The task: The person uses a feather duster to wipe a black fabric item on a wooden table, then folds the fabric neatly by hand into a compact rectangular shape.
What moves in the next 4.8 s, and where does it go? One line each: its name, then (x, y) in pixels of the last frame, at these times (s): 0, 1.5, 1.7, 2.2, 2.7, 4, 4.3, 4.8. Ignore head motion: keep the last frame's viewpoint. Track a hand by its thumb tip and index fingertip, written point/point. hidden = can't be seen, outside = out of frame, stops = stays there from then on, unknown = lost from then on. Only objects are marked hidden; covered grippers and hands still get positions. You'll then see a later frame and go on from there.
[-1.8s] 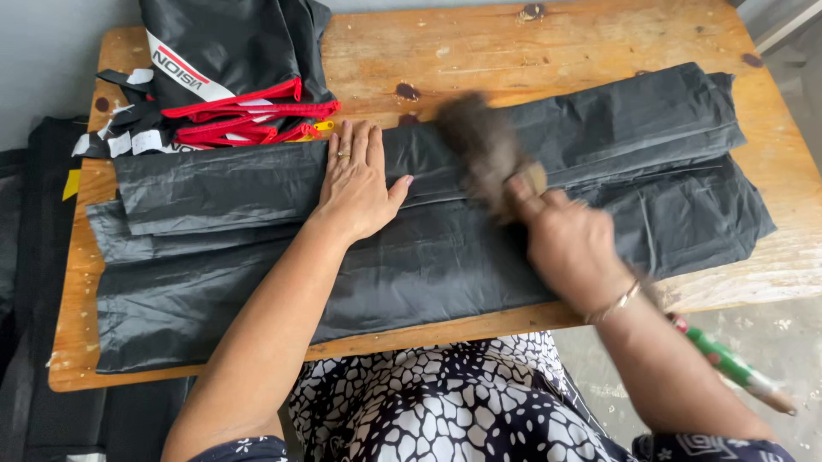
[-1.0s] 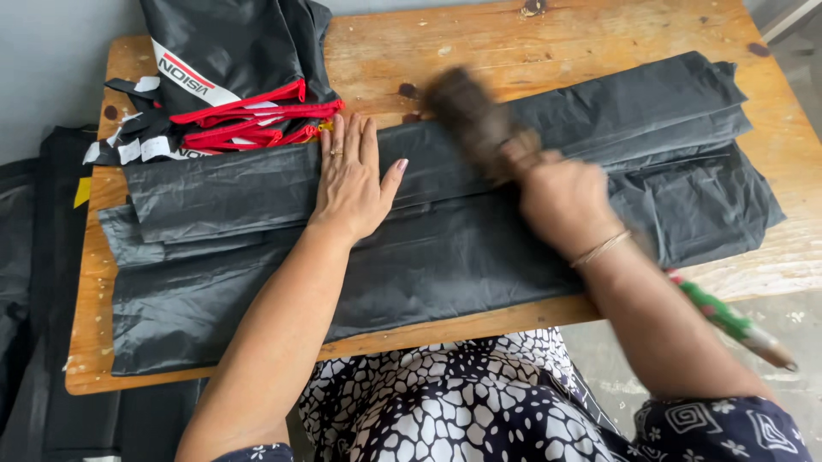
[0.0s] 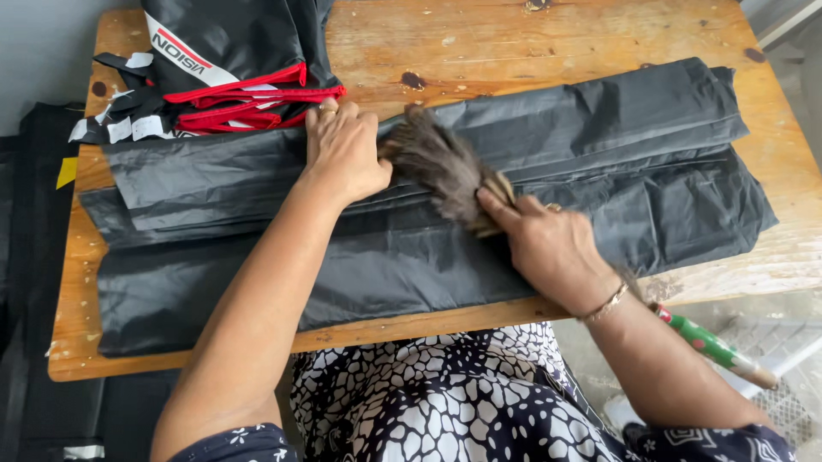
feather duster with green handle: (572, 249) (568, 245) (607, 231) (575, 247) (568, 249) (537, 271) (615, 226) (595, 252)
long black folded fabric: (434, 209) (368, 239) (532, 203) stops
left hand: (387, 167)/(369, 131) (429, 189)/(412, 133) (436, 191)/(413, 129) (434, 201)/(410, 144) (430, 202)/(416, 148) (405, 186)/(354, 127) (409, 189)/(362, 129) (366, 180)/(330, 122)
right hand: (514, 222)/(482, 200) (504, 221)/(481, 185) (551, 187)/(537, 156) (518, 215)/(492, 188) (495, 225)/(474, 201) (461, 250)/(445, 237) (567, 184)/(561, 157) (544, 209)/(540, 182)

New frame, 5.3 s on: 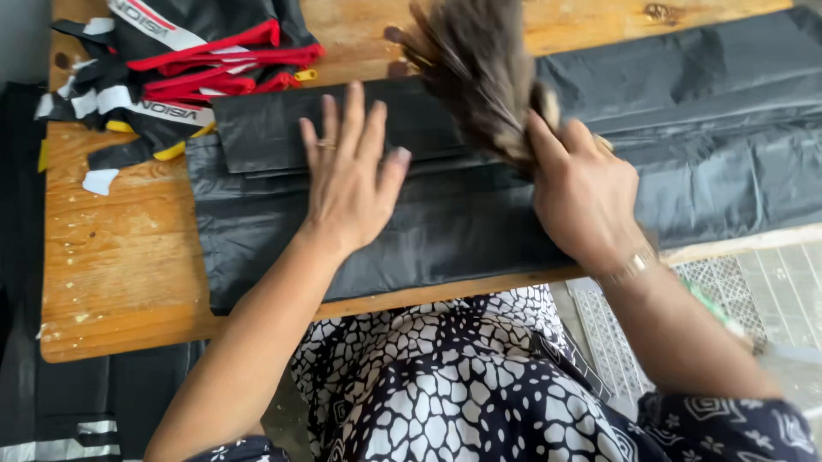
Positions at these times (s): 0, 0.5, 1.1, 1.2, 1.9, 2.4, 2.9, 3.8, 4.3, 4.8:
feather duster with green handle: (593, 199) (668, 167) (657, 182) (655, 179) (675, 165) (626, 175) (496, 228) (666, 172) (620, 185) (575, 190)
long black folded fabric: (516, 171) (516, 171) (516, 171) (516, 171) (516, 171) (516, 171) (516, 171) (516, 171) (519, 164) (499, 194)
left hand: (403, 153)/(382, 104) (421, 189)/(410, 147) (406, 189)/(399, 149) (415, 184)/(384, 153) (425, 166)/(378, 113) (424, 170)/(374, 118) (396, 138)/(327, 74) (396, 145)/(364, 116) (388, 153)/(396, 145) (353, 198)/(362, 204)
right hand: (549, 164)/(528, 119) (612, 94)/(605, 81) (613, 125)/(611, 112) (607, 126)/(600, 111) (633, 96)/(638, 108) (576, 113)/(583, 112) (436, 208)/(414, 187) (634, 118)/(626, 108) (564, 128)/(560, 116) (540, 121)/(532, 86)

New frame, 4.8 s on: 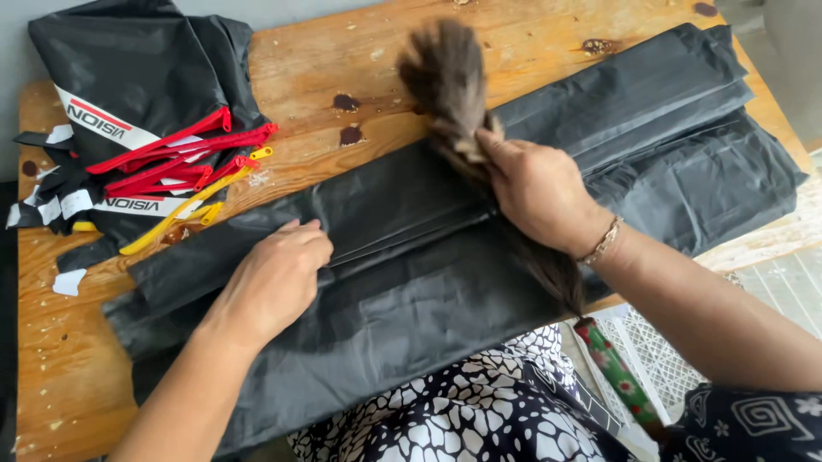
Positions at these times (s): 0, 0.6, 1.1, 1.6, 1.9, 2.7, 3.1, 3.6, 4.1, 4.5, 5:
feather duster with green handle: (533, 231) (489, 274) (513, 280) (541, 266) (510, 276) (534, 258) (562, 251) (598, 232) (500, 296) (625, 222) (565, 266)
long black folded fabric: (462, 237) (400, 257) (370, 276) (318, 306) (316, 300) (303, 301) stops
left hand: (318, 258)/(328, 262) (362, 236)/(326, 188) (347, 254)/(325, 201) (297, 282)/(284, 230) (421, 217)/(374, 170) (416, 228)/(381, 177) stops
right hand: (488, 167)/(476, 133) (421, 228)/(419, 196) (453, 231)/(446, 209) (503, 202)/(500, 190) (464, 221)/(462, 202) (496, 195)/(496, 182) (537, 188)/(533, 173) (574, 174)/(574, 163) (467, 248)/(449, 213) (619, 162)/(622, 160) (543, 204)/(534, 183)

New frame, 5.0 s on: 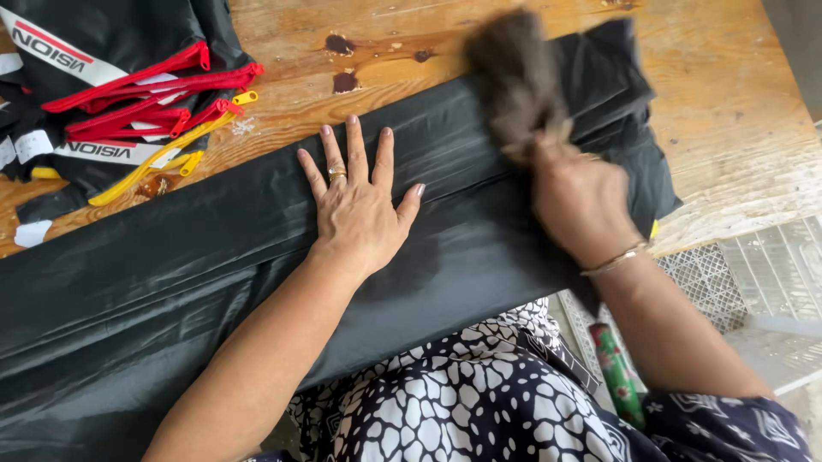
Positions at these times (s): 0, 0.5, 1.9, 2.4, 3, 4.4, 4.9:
feather duster with green handle: (568, 231) (523, 261) (628, 186) (558, 221) (469, 277) (479, 273) (662, 166)
long black folded fabric: (298, 263) (298, 263) (498, 178) stops
left hand: (419, 187)/(383, 134) (410, 168)/(337, 113) (354, 240)/(300, 187) (351, 229)/(314, 180) (348, 235)/(322, 182) (369, 244)/(353, 183) (371, 242)/(349, 187)
right hand: (549, 166)/(541, 143) (492, 203)/(474, 174) (630, 134)/(615, 106) (543, 151)/(543, 146) (416, 219)/(411, 207) (430, 216)/(422, 217) (658, 99)/(664, 106)

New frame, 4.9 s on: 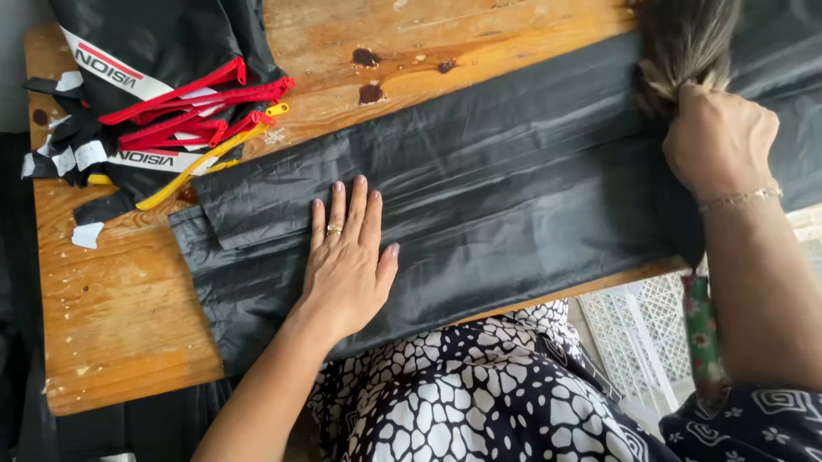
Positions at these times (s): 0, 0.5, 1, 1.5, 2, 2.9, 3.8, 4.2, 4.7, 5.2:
feather duster with green handle: (691, 180) (552, 227) (663, 88) (483, 12) (466, 32) (456, 41) stops
long black folded fabric: (520, 186) (520, 186) (520, 186) (520, 186) (520, 186) (500, 186) (492, 198) (489, 193) (485, 204) (483, 204)
left hand: (394, 251)/(375, 198) (389, 251)/(356, 196) (391, 252)/(356, 197) (389, 258)/(356, 201) (389, 256)/(355, 201) (381, 244)/(353, 214) (324, 245)/(315, 245) (408, 259)/(415, 249) (401, 194)/(368, 154) (413, 210)/(400, 165)
right hand: (687, 112)/(694, 119) (517, 162)/(512, 161) (650, 68)/(587, 37) (431, 26)/(430, 22) (415, 59)/(390, 5) (457, 141)/(463, 117) (448, 236)/(446, 223) (435, 230)/(424, 213) (433, 254)/(439, 234) (435, 268)/(436, 244)

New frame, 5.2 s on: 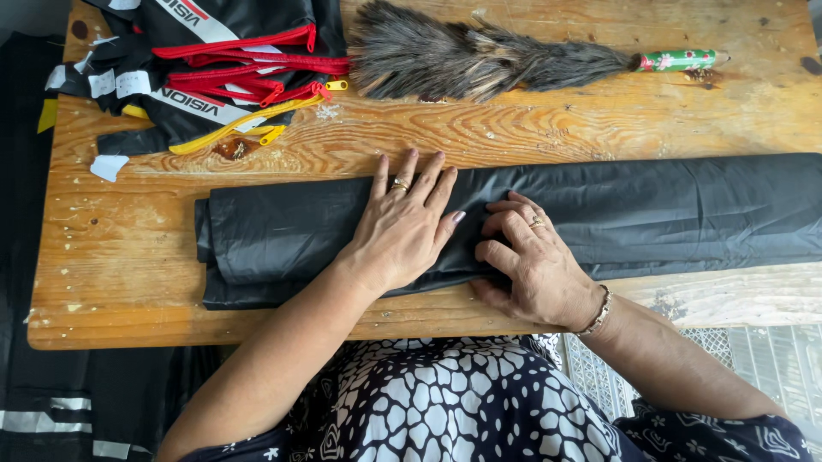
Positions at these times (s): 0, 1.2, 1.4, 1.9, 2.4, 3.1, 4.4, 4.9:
long black folded fabric: (529, 226) (523, 207) (521, 205) (521, 205) (521, 205) (536, 207) (529, 207) (539, 208)
left hand: (459, 217)/(453, 169) (456, 250)/(437, 168) (464, 255)/(430, 165) (462, 252)/(432, 166) (460, 250)/(433, 167) (490, 276)/(480, 230) (470, 245)/(470, 237) (460, 260)/(457, 251)
right hand: (468, 278)/(476, 255) (401, 278)/(433, 186) (468, 234)/(486, 162) (426, 247)/(433, 174) (435, 251)/(448, 169) (530, 263)/(520, 227) (478, 236)/(492, 170) (464, 250)/(458, 195)

